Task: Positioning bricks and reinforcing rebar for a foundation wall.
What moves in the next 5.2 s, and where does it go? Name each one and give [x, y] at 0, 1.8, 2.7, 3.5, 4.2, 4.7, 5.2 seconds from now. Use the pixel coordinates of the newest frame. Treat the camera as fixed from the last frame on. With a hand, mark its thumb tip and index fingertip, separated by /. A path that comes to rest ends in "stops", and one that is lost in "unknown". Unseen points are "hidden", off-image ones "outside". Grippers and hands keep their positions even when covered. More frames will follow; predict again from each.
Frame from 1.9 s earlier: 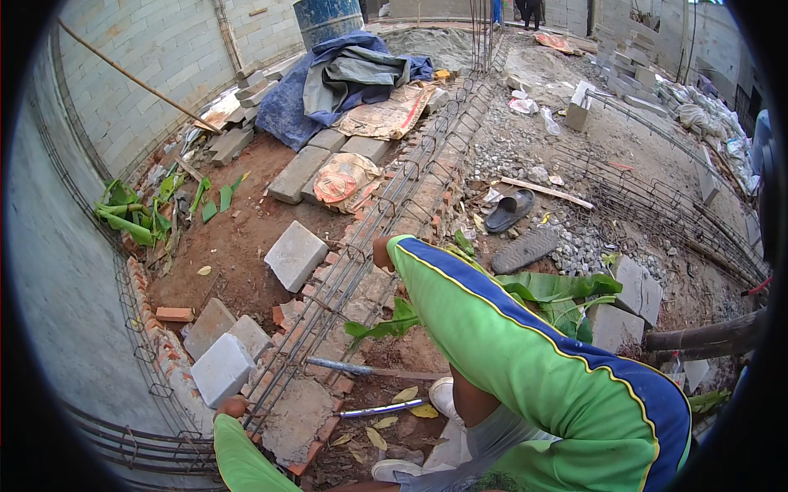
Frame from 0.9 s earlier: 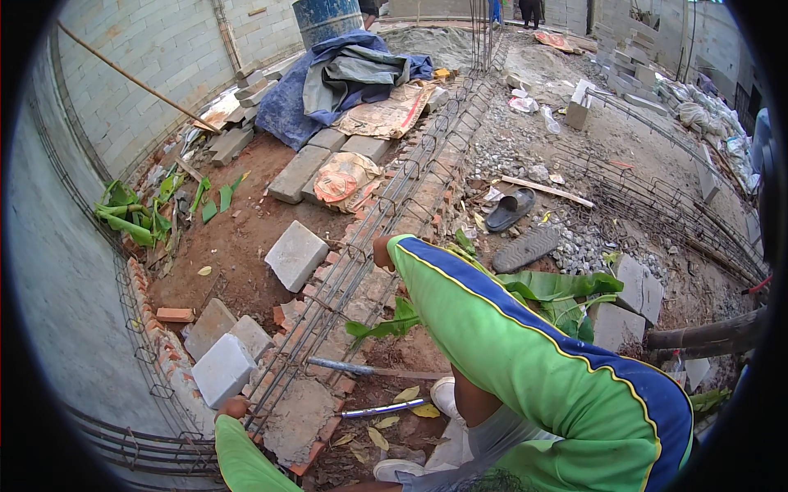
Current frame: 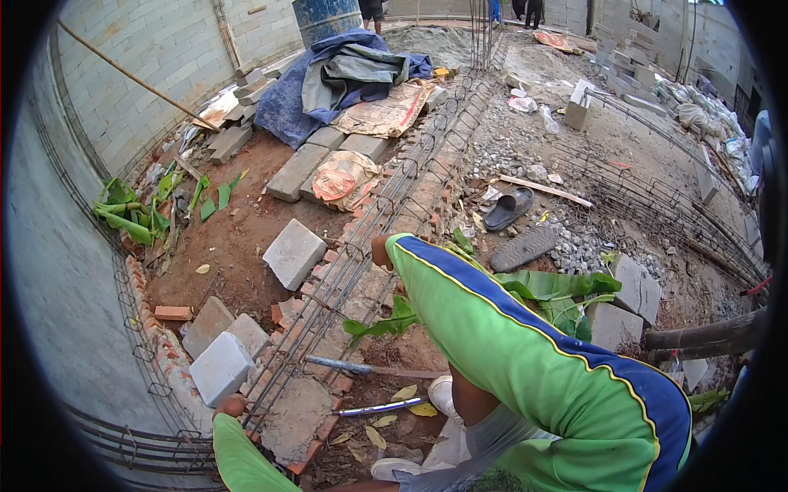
long steel rebar cage: [379, 216] [351, 246] [387, 214] [382, 216] stops
left hand: [246, 401]/[247, 404] [234, 428]/[236, 433] [247, 398]/[249, 402] stops
right hand: [394, 269]/[395, 258] [366, 298]/[364, 289] [399, 267]/[398, 256] stops

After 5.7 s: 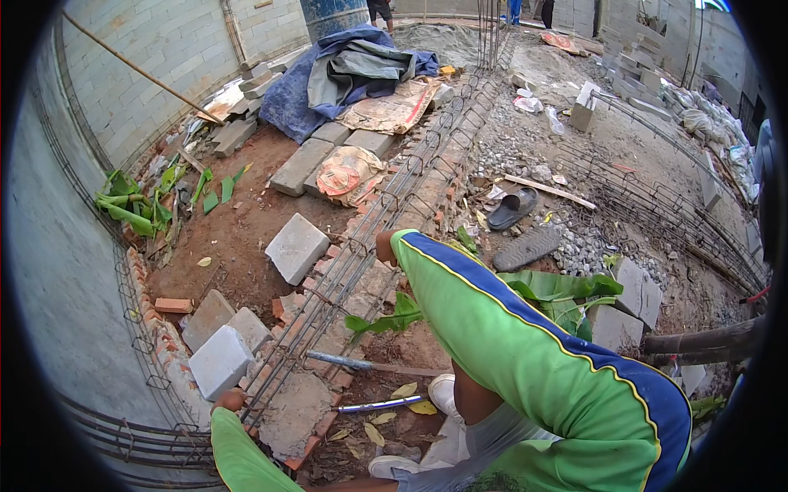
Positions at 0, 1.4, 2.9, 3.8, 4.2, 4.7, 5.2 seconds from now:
right hand: [399, 266]/[402, 258] [392, 273]/[393, 264] [392, 272]/[392, 265] [381, 268]/[391, 267] [391, 270]/[395, 265] stops

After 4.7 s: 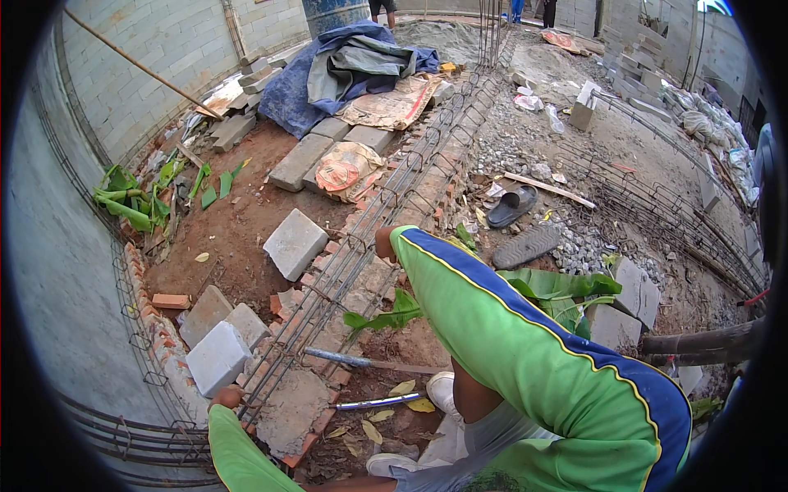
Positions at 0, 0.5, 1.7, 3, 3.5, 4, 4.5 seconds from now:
long steel rebar cage: [383, 210] [385, 208] [385, 209] [382, 210] [385, 209] [370, 220] [381, 210]

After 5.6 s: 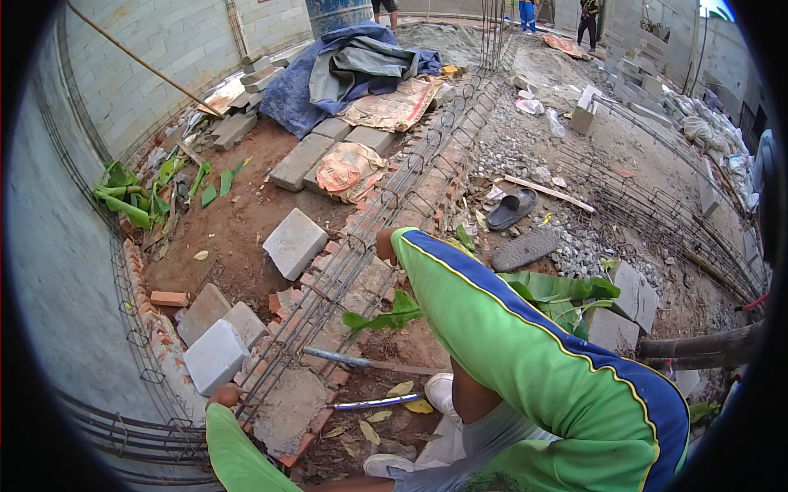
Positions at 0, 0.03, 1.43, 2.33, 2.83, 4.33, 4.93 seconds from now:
long steel rebar cage: [383, 212] [386, 209] [371, 219] [371, 219] [372, 220] [373, 219] [367, 224]
right hand: [393, 257]/[401, 255] [395, 256]/[403, 254] [401, 255]/[391, 261] [386, 269]/[384, 262] [383, 270]/[384, 263] [389, 269]/[389, 263] [399, 256]/[393, 270]

